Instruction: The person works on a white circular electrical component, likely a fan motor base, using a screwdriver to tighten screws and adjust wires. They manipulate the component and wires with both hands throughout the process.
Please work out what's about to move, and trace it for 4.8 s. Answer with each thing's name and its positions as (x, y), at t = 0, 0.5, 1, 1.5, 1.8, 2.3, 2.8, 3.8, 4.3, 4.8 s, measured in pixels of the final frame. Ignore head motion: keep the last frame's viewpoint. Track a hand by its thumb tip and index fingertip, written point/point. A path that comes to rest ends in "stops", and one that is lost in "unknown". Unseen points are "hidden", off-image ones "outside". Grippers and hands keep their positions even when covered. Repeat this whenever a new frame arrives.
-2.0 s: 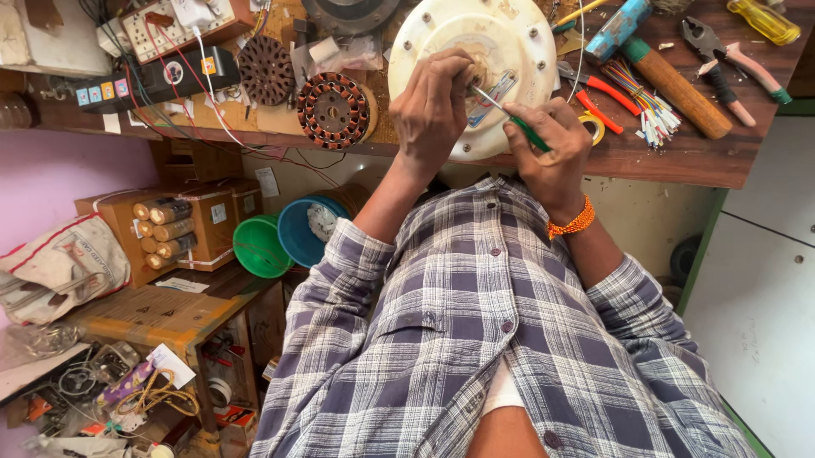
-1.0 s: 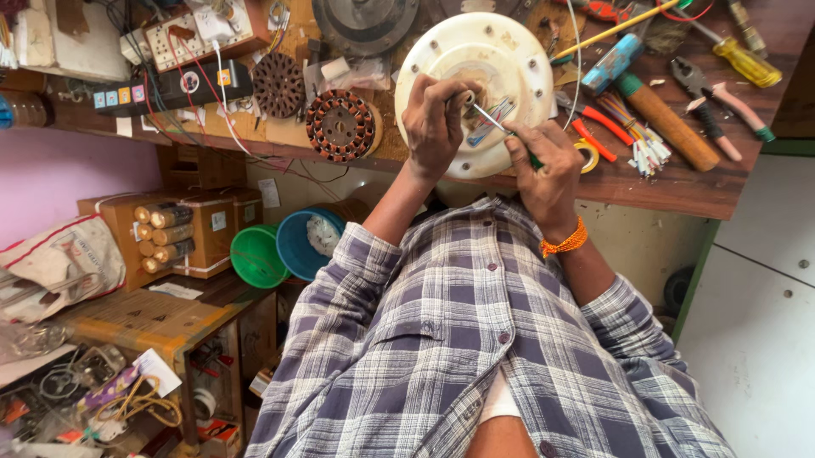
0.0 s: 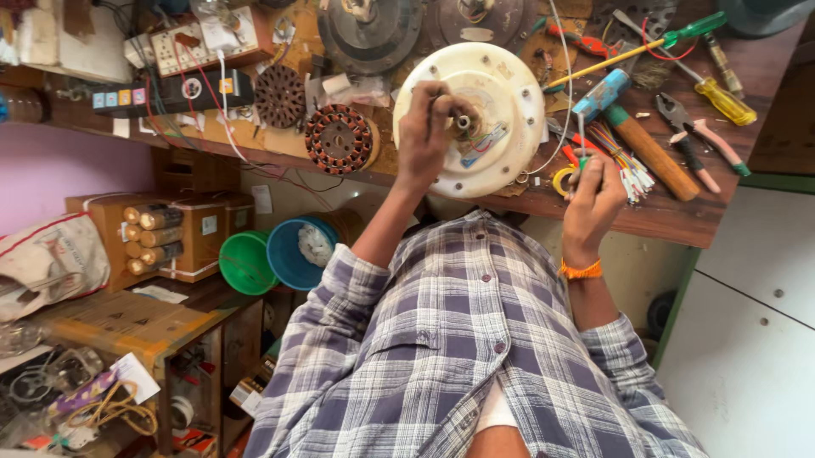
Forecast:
small green-handled screwdriver: (583, 153) (551, 141) hidden hidden hidden hidden hidden hidden hidden hidden
white round fan motor housing: (469, 120) (471, 115) (474, 115) (475, 117) (479, 115) (489, 114) (487, 110) (486, 110) (497, 112) (503, 109)
thin coloured motor lead wires: (479, 125) (479, 125) (479, 125) (479, 125) (491, 125) (507, 134) (506, 119) (507, 123) (507, 130) (526, 117)
left hand: (445, 98)/(449, 96) (475, 124)/(470, 101) (467, 111)/(465, 107) (484, 113)/(464, 82) (506, 131)/(470, 78) (508, 137)/(516, 103) (511, 145)/(501, 129) (511, 112)/(511, 98) (512, 111)/(505, 97) (522, 103)/(526, 80)
right hand: (595, 160)/(575, 156) (541, 145)/(542, 136) (603, 118)/(591, 113) (508, 120)/(506, 94) (521, 115)/(539, 64) (549, 117)/(596, 75) (550, 94)/(571, 76) (526, 101)/(565, 13) (520, 114)/(525, 104) (529, 111)/(534, 96)

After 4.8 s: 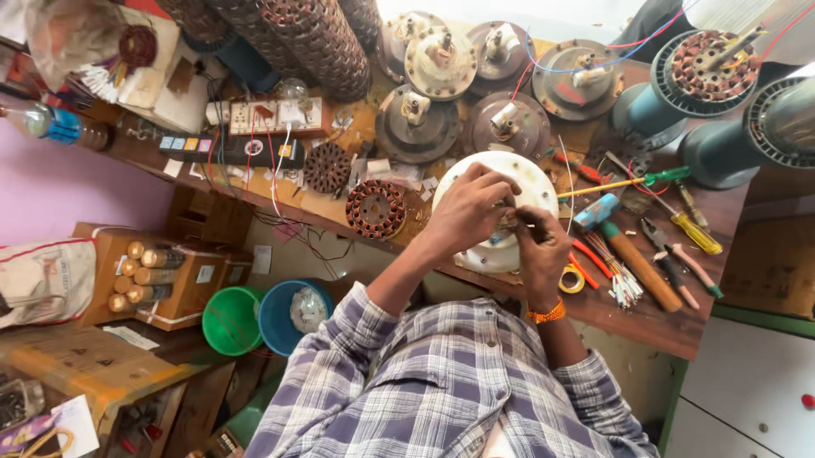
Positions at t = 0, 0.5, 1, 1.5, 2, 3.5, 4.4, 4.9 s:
white round fan motor housing: (495, 211) (486, 218) (485, 218) (482, 221) (478, 219) stops
thin coloured motor lead wires: (512, 212) (498, 222) (487, 224) (486, 228) (484, 223) (484, 229) hidden hidden
left hand: (510, 209)/(514, 192) (488, 231)/(489, 205) (475, 217)/(477, 209) (476, 249)/(482, 213) (475, 241)/(479, 210) (480, 236)/(458, 191) (483, 238)/(481, 214) (475, 239)/(471, 215)
right hand: (515, 217)/(520, 206) (505, 230)/(508, 224) (495, 228)/(497, 225) (487, 232)/(518, 190) (484, 229)/(526, 187) (492, 231)/(490, 228) (546, 258)/(536, 251) (544, 276)/(538, 276)

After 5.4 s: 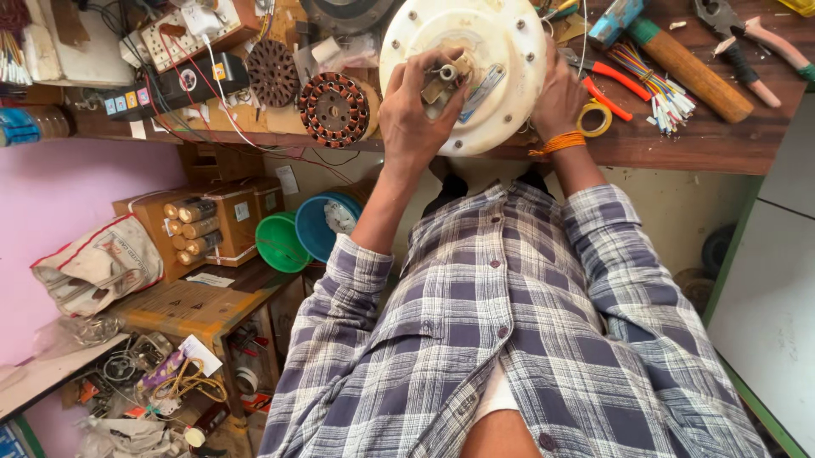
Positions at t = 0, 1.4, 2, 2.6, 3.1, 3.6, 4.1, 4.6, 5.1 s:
small green-handled screwdriver: hidden (562, 93) (529, 146) (541, 125) (548, 133) (590, 125) (620, 122) (581, 70) (558, 49)
white round fan motor housing: (463, 71) (479, 58) (480, 58) (483, 59) (481, 63) (480, 62) (480, 62) (484, 59) (500, 47)
left hand: (467, 85)/(443, 52) (487, 74)/(474, 39) (489, 71)/(478, 30) (491, 73)/(480, 33) (491, 76)/(475, 42) (490, 84)/(473, 49) (495, 71)/(481, 45) (503, 66)/(488, 36) (513, 54)/(506, 19)
right hand: (525, 67)/(543, 54) (534, 73)/(526, 60) (499, 105)/(489, 61) (518, 92)/(505, 62) (530, 108)/(500, 70) (568, 94)/(534, 90) (600, 92)/(576, 90) (532, 60)/(530, 47) (525, 46)/(515, 32)

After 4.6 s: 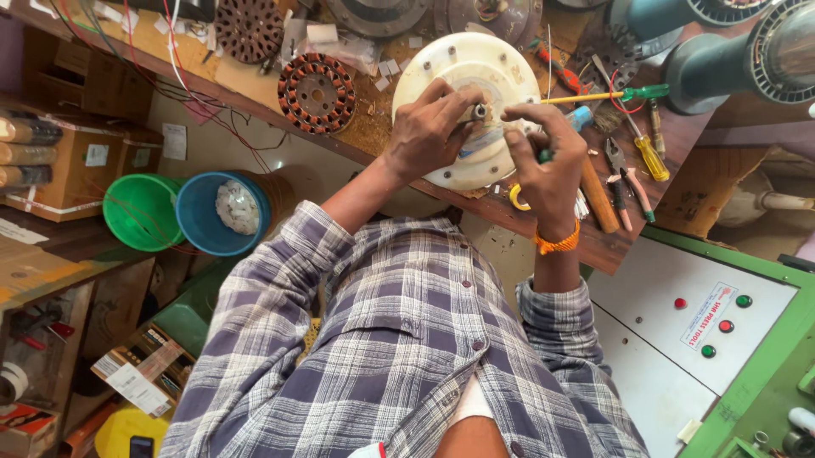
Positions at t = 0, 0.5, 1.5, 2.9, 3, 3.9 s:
small green-handled screwdriver: (544, 155) (536, 131) (534, 110) (580, 165) (564, 150) (541, 119)
left hand: (478, 124)/(480, 94) (488, 118)/(497, 87) (490, 127)/(497, 87) (495, 121)/(491, 99) (493, 123)/(486, 101) (502, 124)/(502, 97)
right hand: (510, 130)/(511, 119) (511, 117)/(510, 102) (512, 92)/(519, 87) (608, 134)/(570, 133) (530, 128)/(527, 122) (524, 97)/(528, 97)

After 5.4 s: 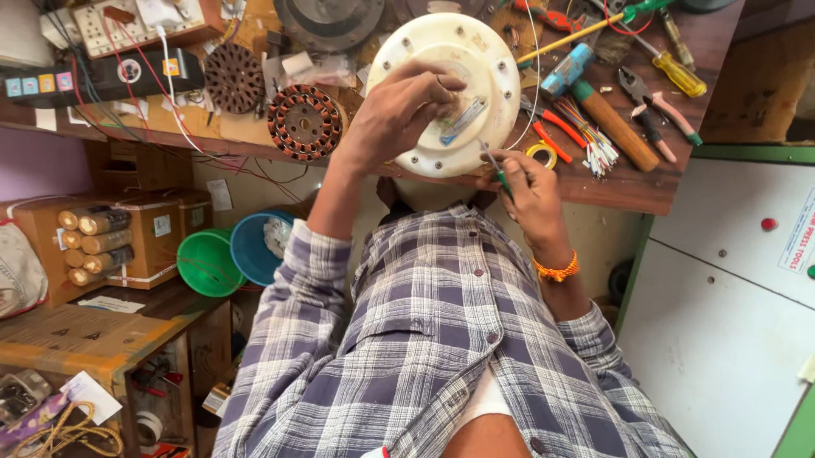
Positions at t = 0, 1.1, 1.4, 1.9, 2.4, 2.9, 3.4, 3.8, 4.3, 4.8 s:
small green-handled screwdriver: (500, 174) (473, 131) (470, 129) (465, 134) (491, 131) hidden hidden hidden hidden hidden
thin coloured motor lead wires: hidden (431, 77) (431, 69) (427, 73) (429, 74) (432, 74) (435, 75) (441, 64) (442, 67) (465, 69)
left hand: (451, 110)/(443, 100) (435, 83)/(425, 85) (435, 81)/(425, 83) (432, 83)/(422, 86) (432, 74)/(422, 78) (423, 72)/(418, 68) (444, 119)/(439, 113) (454, 99)/(451, 90) (403, 75)/(397, 68) (347, 107)/(376, 114)
right hand: (510, 160)/(489, 154) (461, 137)/(467, 111) (458, 137)/(464, 111) (457, 136)/(459, 109) (479, 134)/(488, 115) (498, 99)/(513, 96) (465, 100)/(468, 90) (515, 64)/(515, 67) (477, 81)/(477, 81) (500, 32)/(497, 25)

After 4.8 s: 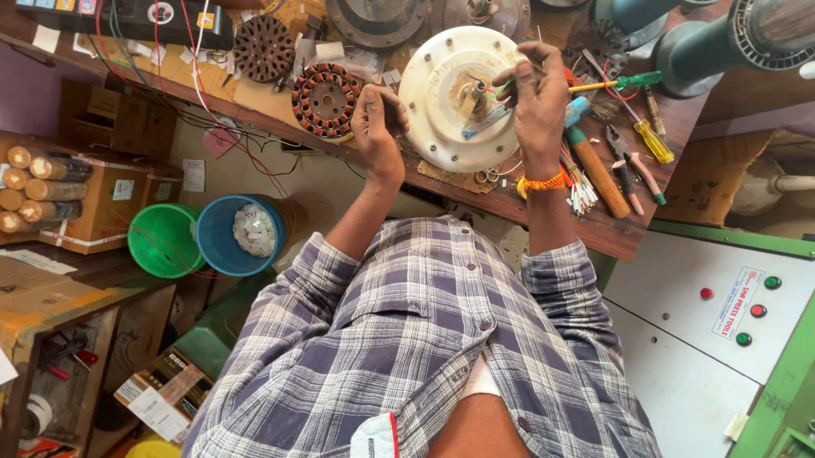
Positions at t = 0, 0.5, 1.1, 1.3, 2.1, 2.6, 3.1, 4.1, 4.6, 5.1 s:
left hand: (368, 90)/(393, 105) (459, 75)/(455, 68) (488, 79)/(493, 64) (486, 78)/(489, 64) (488, 86)/(490, 72) (488, 84)/(492, 71) (483, 89)/(492, 75) (489, 83)/(487, 70) (489, 86)/(496, 76) (497, 90)/(504, 82)
right hand: (525, 58)/(521, 54) (498, 85)/(503, 72) (503, 74)/(499, 71) (501, 78)/(495, 73) (499, 83)/(499, 79) (496, 88)/(497, 82) (492, 90)/(535, 36) (494, 94)/(495, 84) (497, 103)/(500, 90) (494, 107)/(503, 99)

